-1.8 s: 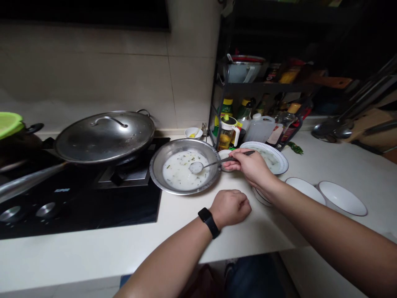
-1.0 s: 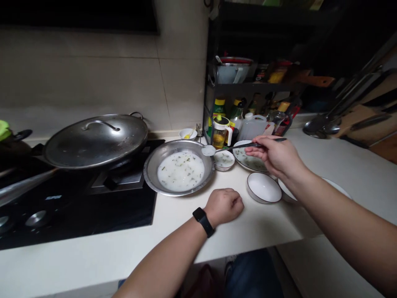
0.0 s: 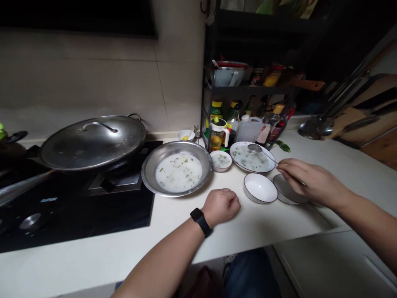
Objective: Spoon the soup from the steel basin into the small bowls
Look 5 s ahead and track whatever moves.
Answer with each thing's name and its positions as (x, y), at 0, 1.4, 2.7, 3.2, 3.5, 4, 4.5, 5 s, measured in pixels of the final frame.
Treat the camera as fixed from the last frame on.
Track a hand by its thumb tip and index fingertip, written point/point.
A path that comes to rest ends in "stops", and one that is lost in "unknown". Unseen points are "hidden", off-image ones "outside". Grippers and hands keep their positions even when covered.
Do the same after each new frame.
long-handled steel ladle: (275, 162) (208, 162) (272, 161) (213, 165) (207, 165) (203, 170) (219, 155) (259, 147)
right hand: (283, 172)/(279, 171) (219, 152)/(221, 153) (282, 170)/(276, 168) (222, 166)/(218, 169) (212, 161)/(211, 165) (214, 161)/(216, 161) (231, 146)/(233, 147) (278, 142)/(279, 141)

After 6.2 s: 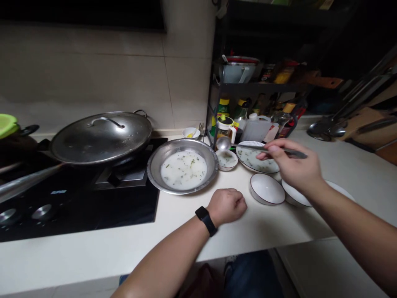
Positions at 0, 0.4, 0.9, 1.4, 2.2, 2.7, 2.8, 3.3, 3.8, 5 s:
long-handled steel ladle: (256, 148) (223, 161) (211, 171) (213, 161) (265, 148) (294, 152) (292, 157) (299, 157) (330, 162) (266, 159)
small white bowl with dark rim: (267, 190) (267, 190) (267, 190) (267, 190) (267, 190) (267, 190) (267, 190) (285, 194) (287, 194) (231, 191)
left hand: (242, 201)/(239, 207) (243, 202)/(240, 207) (243, 203)/(241, 207) (244, 202)/(241, 208) (243, 202)/(240, 208) (241, 201)/(239, 208) (241, 200)/(239, 207) (257, 191)/(257, 196) (265, 198)/(259, 193) (223, 196)/(222, 195)
right hand: (268, 145)/(265, 148) (227, 157)/(227, 162) (219, 159)/(223, 162) (225, 151)/(228, 153) (284, 141)/(285, 141) (305, 152)/(302, 153) (299, 166)/(295, 165) (310, 172)/(300, 170) (345, 171)/(334, 172) (279, 164)/(271, 168)

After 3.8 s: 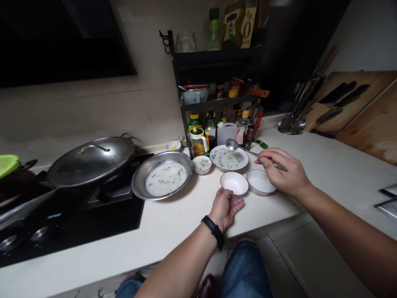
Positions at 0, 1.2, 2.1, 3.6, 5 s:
long-handled steel ladle: (253, 154) (208, 159) (183, 173) (196, 184) (212, 170)
small white bowl with dark rim: (234, 184) (196, 189) stops
left hand: (232, 192)/(229, 188) (194, 196)/(196, 196) (151, 193)/(154, 204) unknown
right hand: (262, 159)/(256, 161) (216, 161)/(212, 165) (189, 163)/(193, 165) (207, 189)/(197, 191) (221, 162)/(224, 163)

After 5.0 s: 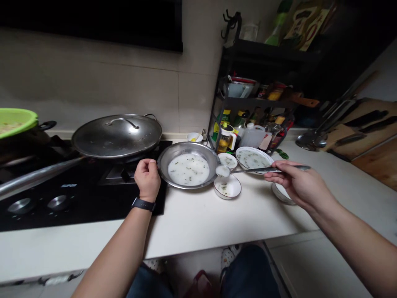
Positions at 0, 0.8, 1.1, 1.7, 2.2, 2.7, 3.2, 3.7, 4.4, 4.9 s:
long-handled steel ladle: (257, 170) (251, 183) (218, 167) (211, 172) (229, 163) (260, 174) (257, 191) (225, 169) (212, 170) (239, 163)
left hand: (152, 160)/(154, 163) (153, 160)/(154, 164) (154, 161)/(156, 164) (163, 164)/(165, 167) (170, 168)/(170, 170) (166, 166)/(167, 169) stops
right hand: (271, 163)/(275, 164) (261, 199)/(253, 196) (224, 165)/(224, 168) (223, 162)/(227, 163) (243, 153)/(246, 154) (276, 168)/(279, 167) (270, 202)/(262, 201) (235, 171)/(231, 174) (223, 163)/(225, 163) (254, 155)/(256, 157)

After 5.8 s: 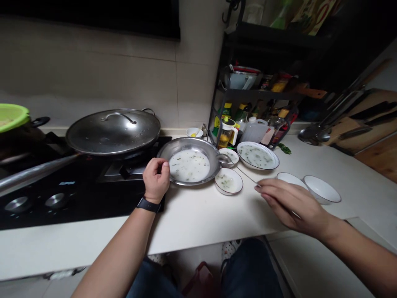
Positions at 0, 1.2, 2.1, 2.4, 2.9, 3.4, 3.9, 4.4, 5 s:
long-handled steel ladle: (253, 180) (223, 163) (261, 193) (242, 169) (218, 162) (224, 161) (263, 169) (260, 191) (217, 155)
right hand: (263, 197)/(253, 194) (237, 154)/(239, 155) (277, 208)/(268, 205) (254, 178)/(246, 179) (225, 154)/(226, 157) (237, 153)/(239, 154) (279, 159)/(283, 161) (274, 207)/(266, 204) (222, 154)/(220, 157)

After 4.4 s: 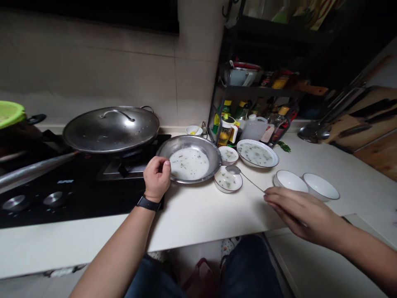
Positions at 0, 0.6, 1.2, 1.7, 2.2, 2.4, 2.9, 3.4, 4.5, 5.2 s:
long-handled steel ladle: (259, 189) (217, 153) (216, 157) (247, 161) (265, 178) (261, 190) (218, 155) (217, 163) (268, 175) (233, 166)
right hand: (274, 205)/(266, 202) (221, 152)/(219, 155) (229, 151)/(229, 150) (264, 154)/(266, 153) (275, 180)/(272, 181) (278, 209)/(265, 204) (222, 157)/(220, 159) (227, 154)/(230, 155) (281, 169)/(281, 173) (245, 175)/(237, 176)

